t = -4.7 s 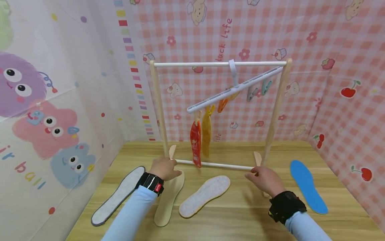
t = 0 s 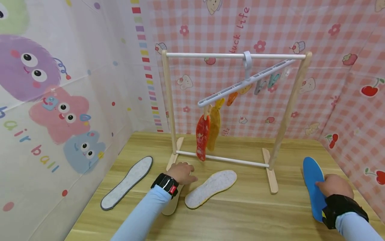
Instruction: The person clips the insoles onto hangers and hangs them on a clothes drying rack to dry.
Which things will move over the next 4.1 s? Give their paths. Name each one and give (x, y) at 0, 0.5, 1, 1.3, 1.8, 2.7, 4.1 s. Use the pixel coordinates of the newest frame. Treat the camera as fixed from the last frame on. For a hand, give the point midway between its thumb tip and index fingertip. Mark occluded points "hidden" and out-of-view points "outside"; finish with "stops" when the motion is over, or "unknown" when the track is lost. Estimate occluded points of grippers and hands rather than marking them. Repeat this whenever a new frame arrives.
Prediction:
blue insole: (315, 188) (311, 181) (303, 171) (296, 169) (281, 168) (260, 165) (251, 165)
left hand: (194, 173) (195, 173) (195, 173) (196, 172) (199, 170) (219, 161) (241, 122)
right hand: (315, 180) (310, 174) (301, 166) (294, 164) (280, 162) (260, 159) (249, 159)

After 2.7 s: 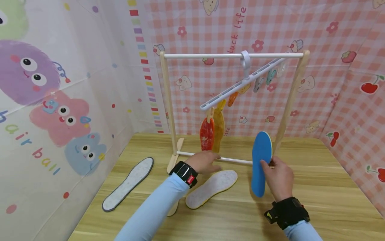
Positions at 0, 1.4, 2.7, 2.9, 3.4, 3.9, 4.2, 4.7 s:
blue insole: (260, 164) (251, 164) (250, 164) (251, 164) (251, 164) (249, 162) stops
left hand: (219, 161) (240, 121) (230, 99) (229, 98) (229, 95) (232, 94) (235, 98) (231, 101)
right hand: (260, 158) (249, 159) (249, 159) (250, 159) (250, 159) (248, 157) stops

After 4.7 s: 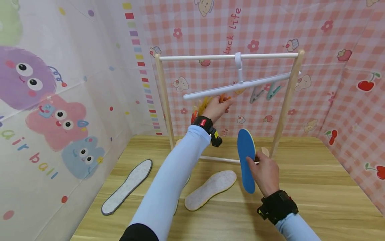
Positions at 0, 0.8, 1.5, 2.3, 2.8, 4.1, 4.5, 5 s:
blue insole: (246, 161) (246, 160) (239, 152) (235, 138) (229, 134) (220, 124) stops
left hand: (228, 102) (226, 99) (224, 102) (224, 99) (226, 102) (220, 133) (207, 160) (174, 170)
right hand: (246, 155) (245, 154) (237, 147) (233, 138) (228, 135) (243, 164) (243, 173) (243, 178)

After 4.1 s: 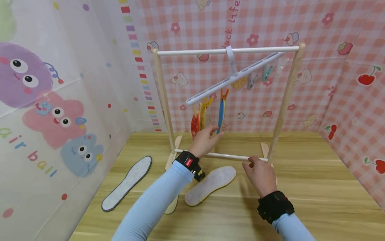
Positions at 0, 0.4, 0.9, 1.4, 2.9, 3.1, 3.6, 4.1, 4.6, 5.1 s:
gray insole with black edge and back: (128, 183) (128, 183) (128, 183) (128, 182) (129, 180) (129, 180) (130, 179) (132, 176) (139, 173) (150, 170)
left hand: (219, 129) (206, 155) (173, 166) (147, 167) (139, 170) (139, 170) (139, 170) (140, 166) (143, 163) (153, 157)
right hand: (243, 160) (243, 168) (243, 174) (245, 176) (246, 180) stops

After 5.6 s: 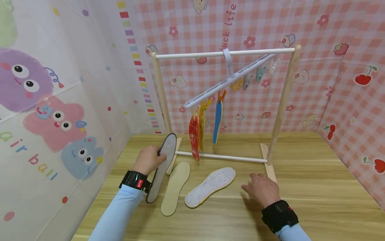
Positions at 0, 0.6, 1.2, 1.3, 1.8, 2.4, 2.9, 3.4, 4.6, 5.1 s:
gray insole with black edge and back: (162, 167) (177, 167) (194, 158) (196, 156) (208, 148) (217, 140) (220, 137) (222, 133) (218, 121) (212, 120)
pale lavender hanger with colored clips: (232, 80) (232, 80) (232, 80) (232, 80) (232, 80) (232, 80) (232, 80) (232, 80) (217, 82) (213, 83)
left hand: (163, 156) (177, 155) (194, 149) (197, 148) (207, 142) (214, 135) (217, 133) (218, 129) (215, 124) (210, 125)
right hand: (244, 180) (245, 177) (246, 170) (247, 168) (248, 155) (247, 129) (245, 103) (244, 85) (226, 88) (225, 92)

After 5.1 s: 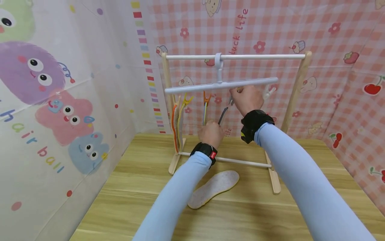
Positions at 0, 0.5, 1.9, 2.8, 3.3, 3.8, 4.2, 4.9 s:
gray insole with black edge and back: (220, 122) (223, 119) (229, 113) stops
left hand: (216, 127) (218, 125) (219, 134) (202, 138) (197, 140) (192, 144) (190, 149) (185, 160)
right hand: (232, 95) (229, 97) (231, 105) (239, 123) (242, 139) (243, 149) (243, 160) (245, 172)

